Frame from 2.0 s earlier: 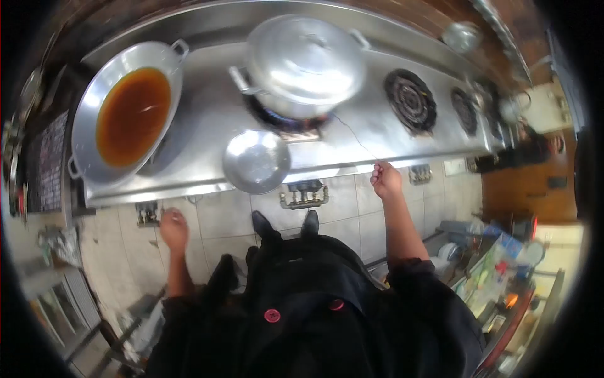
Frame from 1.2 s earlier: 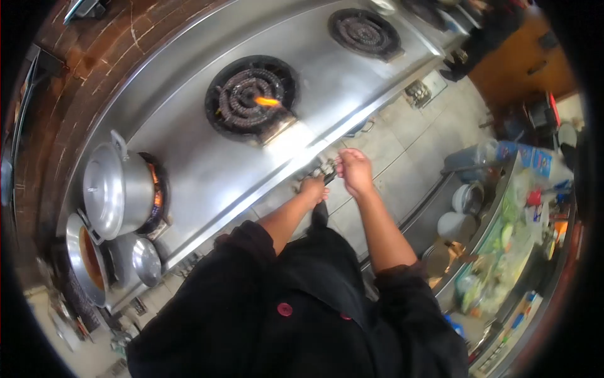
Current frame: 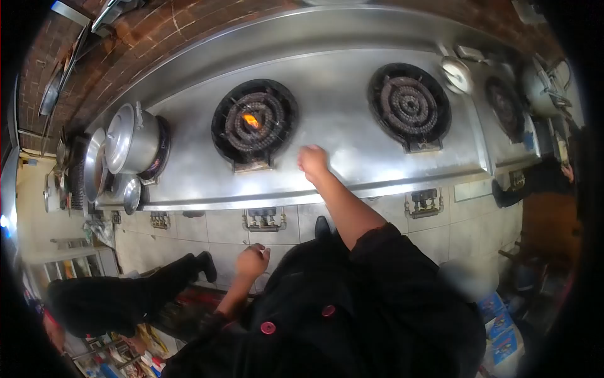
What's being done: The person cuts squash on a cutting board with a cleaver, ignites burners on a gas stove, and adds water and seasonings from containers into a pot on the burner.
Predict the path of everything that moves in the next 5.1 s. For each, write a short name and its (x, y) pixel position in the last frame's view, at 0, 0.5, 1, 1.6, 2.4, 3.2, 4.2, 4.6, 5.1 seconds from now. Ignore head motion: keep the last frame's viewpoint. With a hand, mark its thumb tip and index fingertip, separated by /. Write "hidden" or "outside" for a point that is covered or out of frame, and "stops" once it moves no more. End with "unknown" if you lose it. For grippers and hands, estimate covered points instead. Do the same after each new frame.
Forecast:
thin metal lighting rod: (280, 142) (385, 138) (468, 142) (453, 128) (444, 134) (414, 146) (175, 228) (157, 218) hidden
left hand: (268, 248)/(263, 247) (373, 226)/(368, 226) (431, 203)/(432, 213) (424, 215)/(417, 214) (414, 227)/(406, 228) (298, 292)/(293, 294) (224, 295)/(230, 299) (208, 293)/(213, 297) (194, 286)/(199, 291)
right hand: (301, 146)/(299, 147) (376, 146)/(374, 146) (482, 160)/(480, 160) (461, 140)/(462, 141) (458, 141)/(456, 142) (456, 150)/(454, 148) (172, 220)/(175, 219) (161, 217)/(163, 213) (102, 129)/(108, 126)

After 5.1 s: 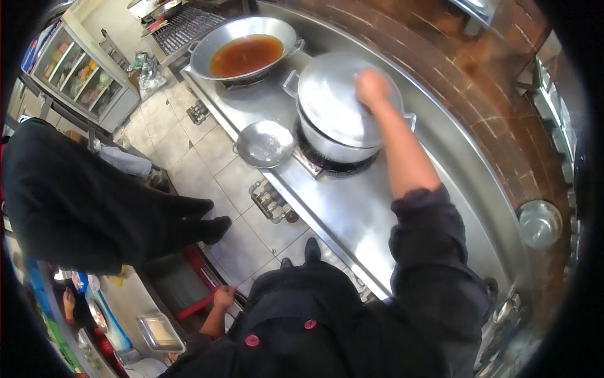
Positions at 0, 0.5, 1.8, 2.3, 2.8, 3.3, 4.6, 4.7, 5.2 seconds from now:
aluminum pot lid: (347, 98) (435, 226) (385, 254) stops
left hand: (235, 286)/(230, 289) (232, 277)/(229, 275) (399, 354)/(400, 348) (432, 366)/(429, 361) (440, 376)/(436, 373) outside outside outside outside
right hand: (365, 73)/(367, 77) (462, 219)/(464, 224) unknown

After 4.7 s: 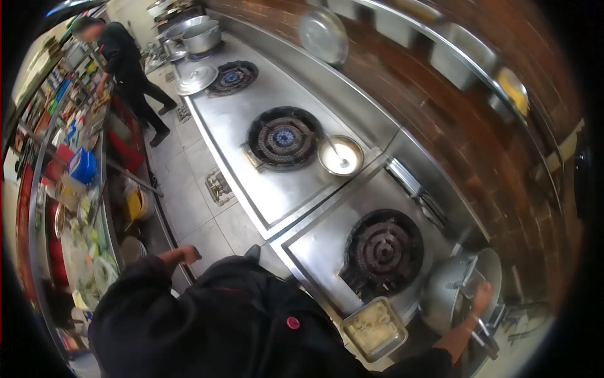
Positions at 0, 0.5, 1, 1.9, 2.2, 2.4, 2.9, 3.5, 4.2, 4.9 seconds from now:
translucent plastic pitcher: (464, 282) (502, 296) (476, 266) (206, 31) (214, 29) (213, 27) (208, 24) (209, 2) (217, 75) (207, 149)
left hand: (193, 257)/(200, 256) (196, 245)/(192, 249) (173, 243)/(175, 244) (126, 146)/(127, 149) (135, 155)/(137, 157) (140, 147)/(142, 149) (141, 129)/(143, 131) (139, 126)/(141, 128) (172, 34)/(176, 31) outside
right hand: (481, 284)/(483, 284) (514, 312)/(512, 313) (546, 276)/(541, 272) (202, 10)/(204, 10) (204, 12)/(208, 12) (203, 12)/(206, 13) (198, 15)/(200, 16) (191, 9)/(193, 9) (206, 59)/(214, 59) (189, 141)/(198, 144)

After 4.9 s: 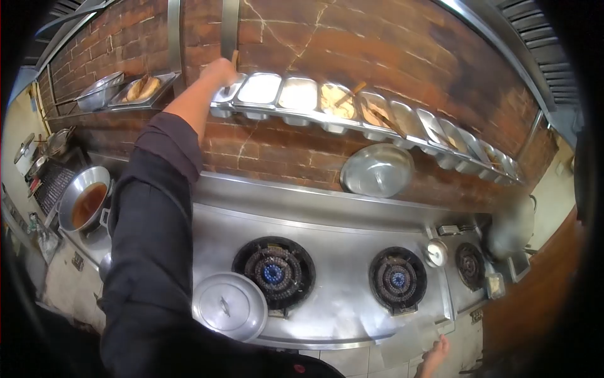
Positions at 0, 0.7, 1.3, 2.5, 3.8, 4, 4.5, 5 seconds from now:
translucent plastic pitcher: (409, 340) (397, 332) (386, 330) (401, 331) (397, 349) (399, 343) (407, 337) (423, 338)
wooden-handled metal spoon: (232, 64) (231, 74) (202, 81) (104, 169) (221, 81) (181, 87) (133, 202) (311, 65)
left hand: (236, 73)/(227, 72) (235, 62)/(230, 64) (208, 78)/(208, 81) (98, 166)/(101, 167) (215, 73)/(218, 74) (171, 83)/(175, 83) (129, 188)/(130, 187) (310, 67)/(305, 53)
right hand: (438, 340)/(441, 333) (427, 330)/(430, 323) (416, 326)/(418, 319) (432, 320)/(433, 312) (427, 346)/(431, 337) (430, 338)/(433, 331) (440, 328)/(442, 322) (451, 332)/(453, 324)

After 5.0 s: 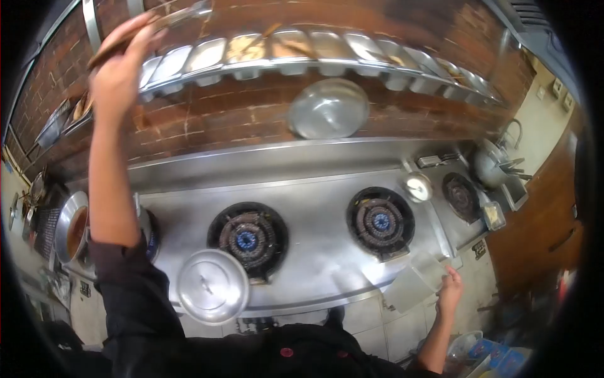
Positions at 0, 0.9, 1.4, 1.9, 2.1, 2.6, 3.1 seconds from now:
translucent plastic pitcher: (415, 285) (463, 260) (458, 247) (448, 246) (441, 253) (431, 258) (444, 260)
wooden-handled metal spoon: (156, 26) (387, 43) outside (102, 176) (82, 220) (99, 249) (114, 88)
left hand: (150, 29)/(152, 19) (385, 34)/(384, 35) outside (52, 171)/(53, 172) (81, 217)/(82, 219) (106, 258)/(104, 252) (109, 100)/(109, 92)
right hand: (446, 275)/(447, 266) (479, 257)/(480, 250) (482, 237)/(480, 233) (475, 233)/(477, 226) (470, 230)/(474, 223) (469, 244)/(469, 235) (471, 258)/(476, 247)

